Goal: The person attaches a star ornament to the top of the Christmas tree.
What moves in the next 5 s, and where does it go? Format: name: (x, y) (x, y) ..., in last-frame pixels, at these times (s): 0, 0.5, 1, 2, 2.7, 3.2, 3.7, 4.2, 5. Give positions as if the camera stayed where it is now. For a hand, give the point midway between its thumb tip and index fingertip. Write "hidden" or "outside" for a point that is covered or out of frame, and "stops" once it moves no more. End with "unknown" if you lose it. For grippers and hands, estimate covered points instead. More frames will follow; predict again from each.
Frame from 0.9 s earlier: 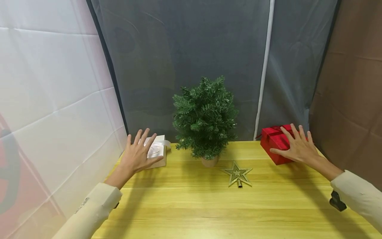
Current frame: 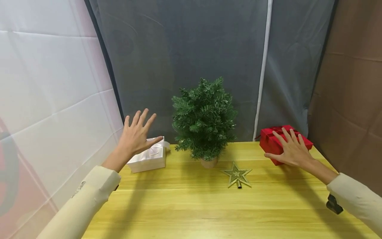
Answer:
gold star tree topper: (238, 176) (238, 176) (238, 176) (238, 176) (236, 174) (238, 173) (239, 172) (243, 163) (256, 130)
right hand: (261, 143) (254, 147) (247, 152) (236, 168) (233, 174) (235, 174) (237, 166) (243, 159) (257, 127)

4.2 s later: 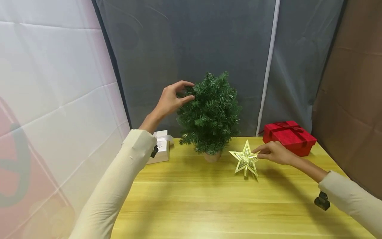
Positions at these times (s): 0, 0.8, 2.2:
gold star tree topper: (247, 159) (260, 126) (264, 66)
right hand: (246, 155) (261, 123) (269, 62)

